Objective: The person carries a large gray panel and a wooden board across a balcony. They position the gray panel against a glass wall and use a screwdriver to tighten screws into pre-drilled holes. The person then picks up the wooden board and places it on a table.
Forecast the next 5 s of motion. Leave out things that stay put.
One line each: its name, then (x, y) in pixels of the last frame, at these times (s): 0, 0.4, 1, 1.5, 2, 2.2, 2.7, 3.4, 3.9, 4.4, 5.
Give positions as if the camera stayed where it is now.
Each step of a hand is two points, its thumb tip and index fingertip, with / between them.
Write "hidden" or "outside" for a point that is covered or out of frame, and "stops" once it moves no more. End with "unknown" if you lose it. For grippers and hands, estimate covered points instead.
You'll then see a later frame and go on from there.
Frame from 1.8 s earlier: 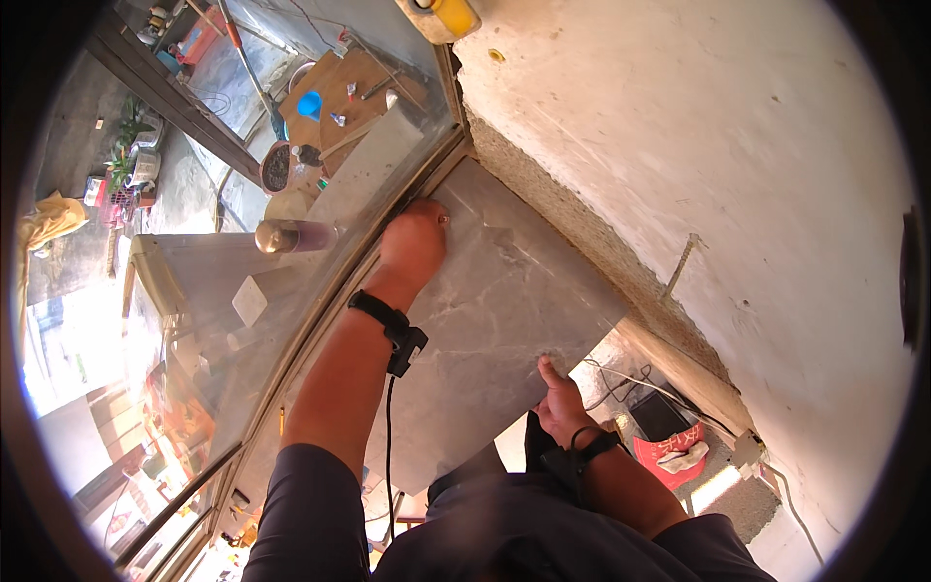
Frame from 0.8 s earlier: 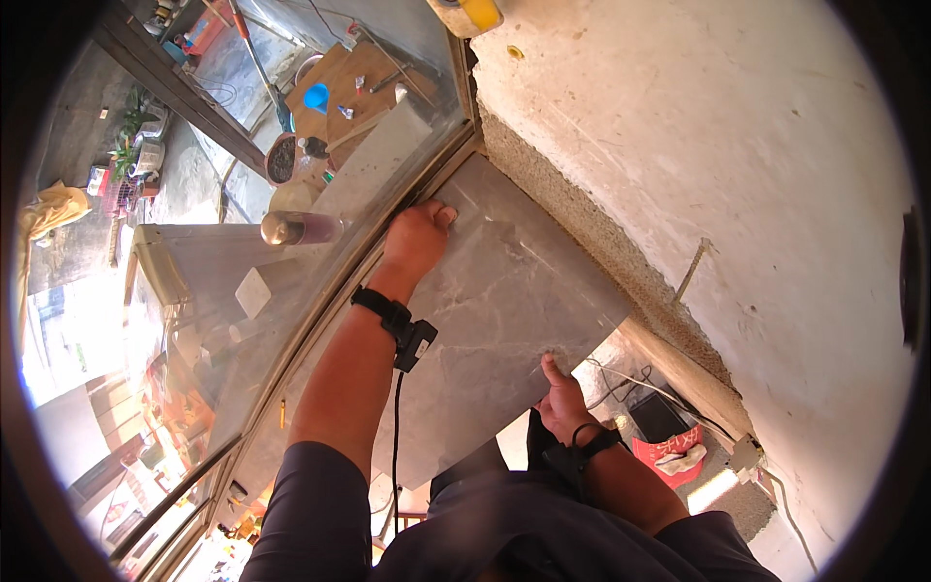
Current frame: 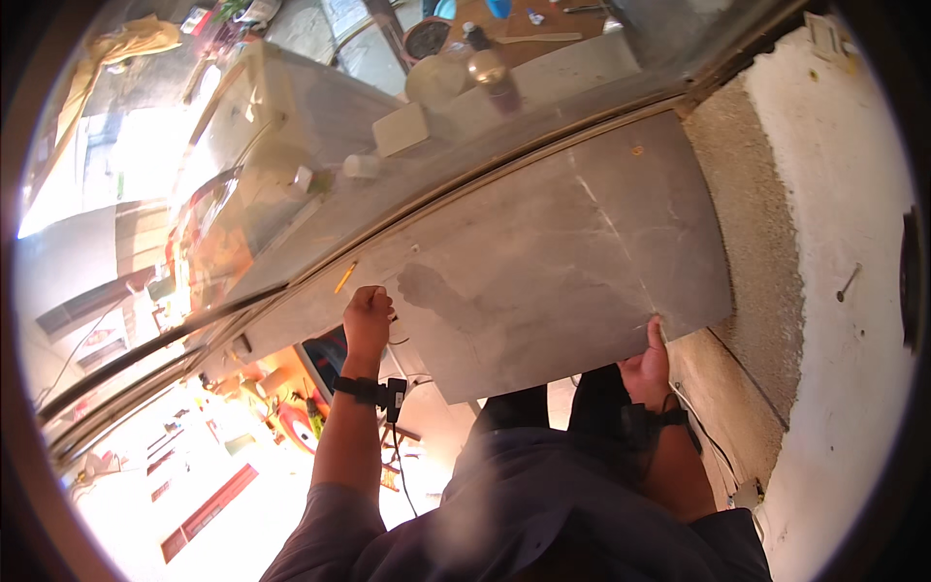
gray marble-patterned panel: (567, 265) (548, 270) (550, 273) (551, 272) (552, 270) stops
screw with yellow wall anchor: (346, 276) (347, 278) (356, 274) (396, 256) (399, 257) (405, 256) (403, 258) (406, 258) stops
left hand: (383, 289)/(387, 293) (349, 290)/(343, 279) (364, 279)/(361, 277) (402, 258)/(397, 254) (404, 261)/(400, 255) (410, 259)/(405, 253) (411, 257)/(407, 254) (413, 259)/(408, 251) (402, 261)/(403, 257) (401, 260)/(399, 260) (409, 260)/(396, 260)

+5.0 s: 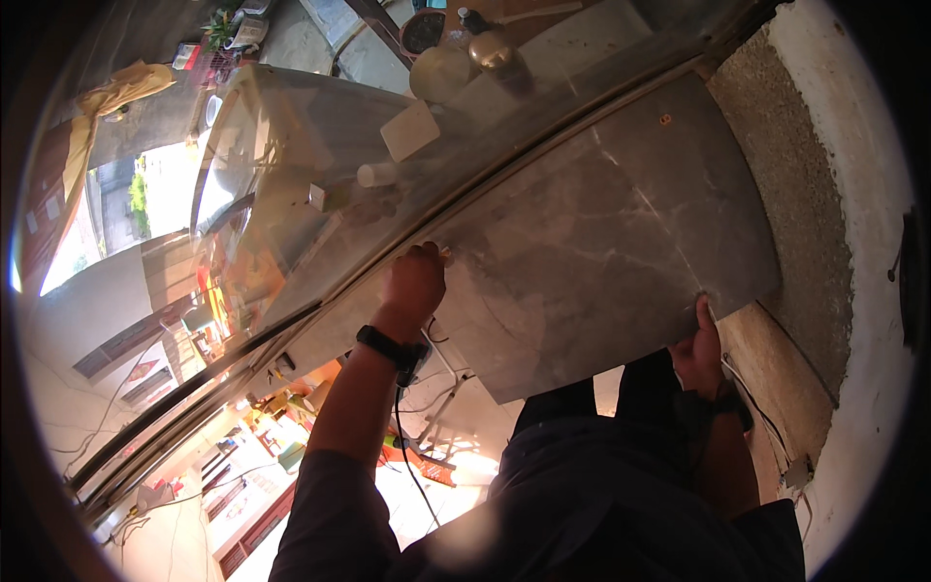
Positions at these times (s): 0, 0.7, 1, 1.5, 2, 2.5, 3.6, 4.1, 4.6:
gray marble-patterned panel: (594, 247) (597, 248) (595, 247) (595, 248) (594, 250) (596, 250) (631, 209) (643, 212) (624, 213)
left hand: (444, 259)/(431, 261) (446, 261)/(439, 262) (448, 262)/(439, 265) (440, 251)/(448, 270) (444, 255)/(441, 270) (431, 255)/(437, 271) (462, 453)/(474, 457) (468, 469)/(479, 473) (477, 421)/(482, 417)
right hand: (705, 298)/(683, 290) (707, 300)/(683, 294) (706, 297)/(684, 290) (706, 299)/(682, 292) (706, 300)/(683, 294) (709, 298)/(686, 292) (734, 243)/(725, 242) (724, 270)/(742, 231) (717, 299)/(745, 257)

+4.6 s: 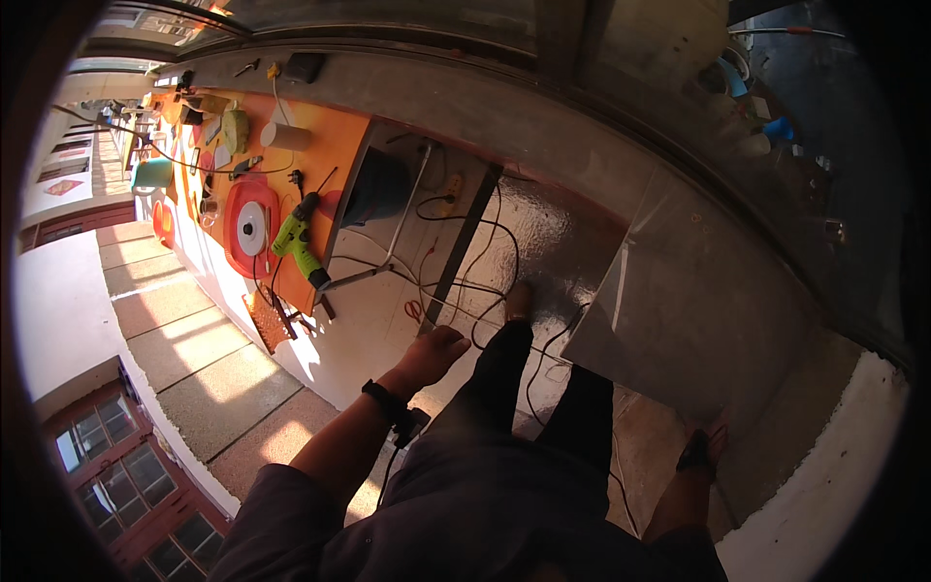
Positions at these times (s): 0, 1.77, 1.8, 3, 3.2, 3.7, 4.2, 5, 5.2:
gray marble-patterned panel: (691, 313) (707, 391) (717, 386) hidden hidden hidden (734, 434) (692, 311) (686, 307)
black and yellow screwdriver: (208, 180) (208, 180) (208, 180) (208, 180) (208, 173) (206, 173) (177, 188) (384, 289) (597, 295)
left hand: (469, 344)/(462, 341) (238, 272)/(243, 275) (227, 271)/(232, 273) (202, 184)/(210, 188) (205, 184)/(213, 190) (207, 184)/(214, 191) (170, 202)/(171, 203) (314, 255)/(312, 239) (513, 239)/(501, 213)
right hand: (692, 418)/(724, 411) (658, 368)/(661, 366) (660, 363)/(664, 363) (623, 310)/(629, 315) (622, 315)/(627, 321) (626, 332)/(628, 334) (659, 370)/(656, 365) (617, 354)/(595, 342) (609, 353)/(587, 341)

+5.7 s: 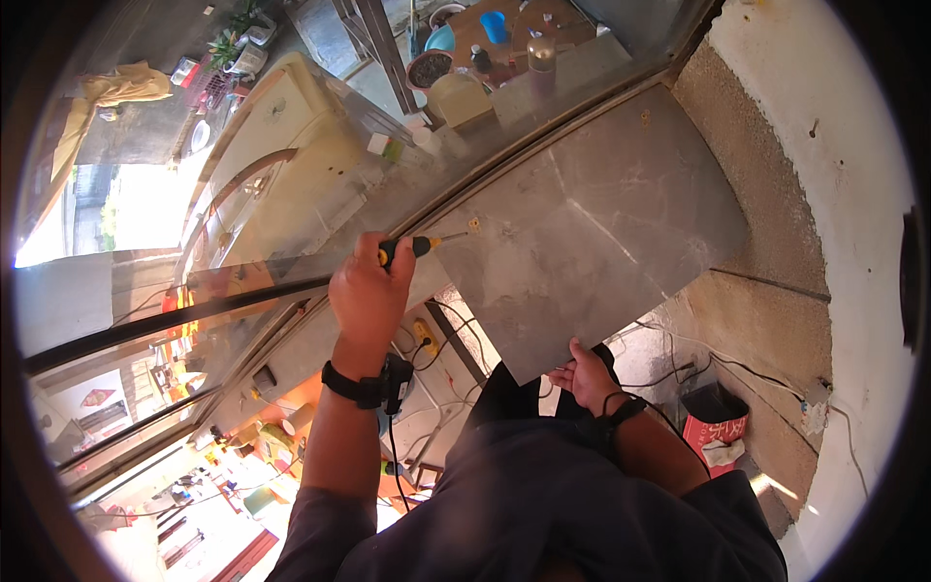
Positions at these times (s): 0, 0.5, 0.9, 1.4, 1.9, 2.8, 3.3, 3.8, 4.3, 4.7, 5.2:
black and yellow screwdriver: (425, 244) (442, 220) (454, 213) (476, 206) (486, 204) (476, 215) (479, 210) (482, 214) (478, 213) (473, 215) (483, 215)
left hand: (404, 244)/(383, 246) (412, 226)/(390, 230) (418, 227)/(397, 223) (440, 241)/(425, 220) (432, 234)/(421, 215) (413, 244)/(402, 225) (415, 232)/(407, 216) (416, 233)/(407, 220) (415, 231)/(404, 215) (411, 229)/(399, 217) (420, 226)/(409, 216)

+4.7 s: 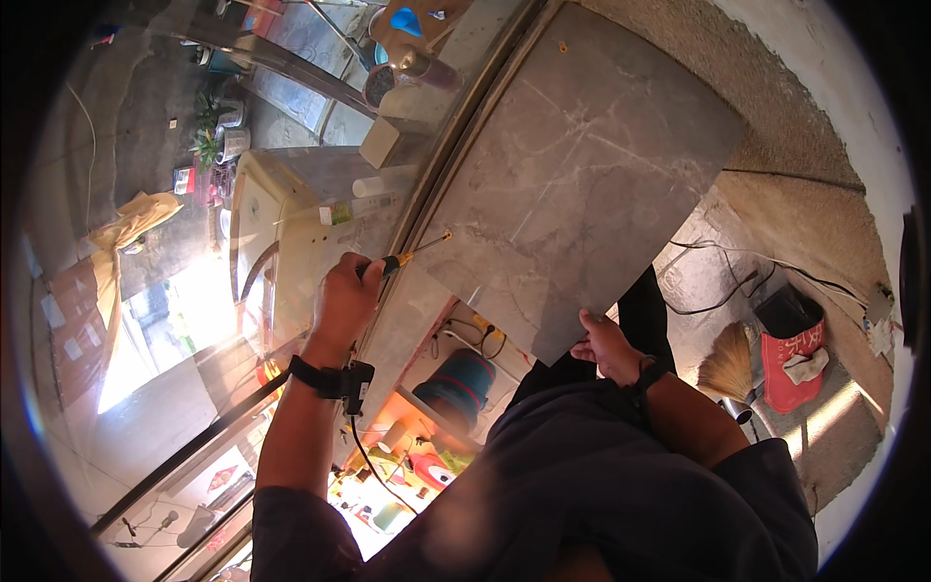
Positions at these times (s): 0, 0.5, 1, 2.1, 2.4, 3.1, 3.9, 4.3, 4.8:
black and yellow screwdriver: (400, 260) (402, 261) (406, 257) (414, 248) (413, 251) (404, 253) (414, 247) stops
left hand: (383, 273)/(373, 265) (387, 270)/(377, 263) (394, 271)/(384, 257) (399, 266)/(391, 251) (404, 267)/(397, 252) (390, 265)/(379, 259) (404, 259)/(393, 243) stops

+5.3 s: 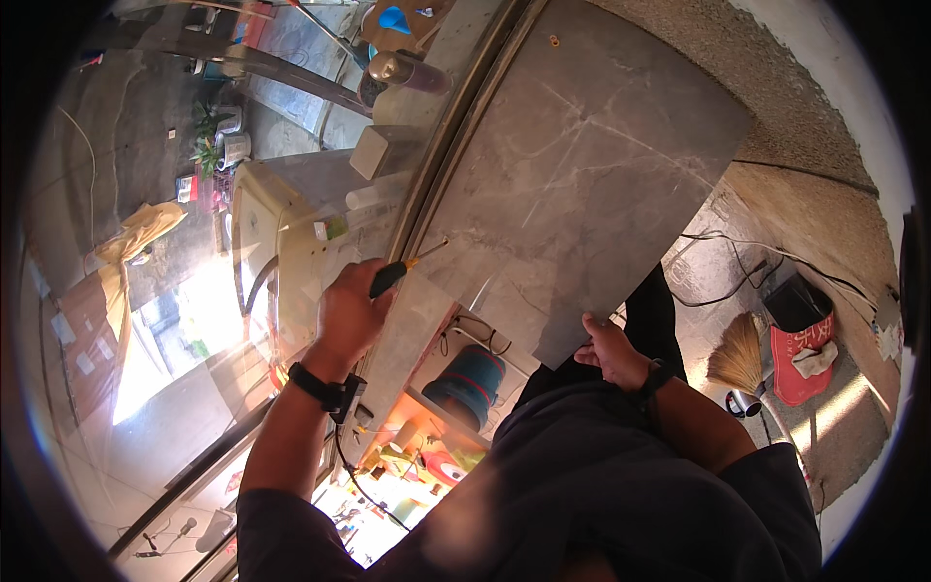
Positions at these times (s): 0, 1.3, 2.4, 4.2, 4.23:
black and yellow screwdriver: (406, 265) (410, 262) (408, 264) (384, 262) (384, 261)
left hand: (392, 288)/(381, 266) (398, 288)/(391, 265) (397, 285)/(392, 263) (365, 287)/(358, 266) (364, 287)/(357, 266)

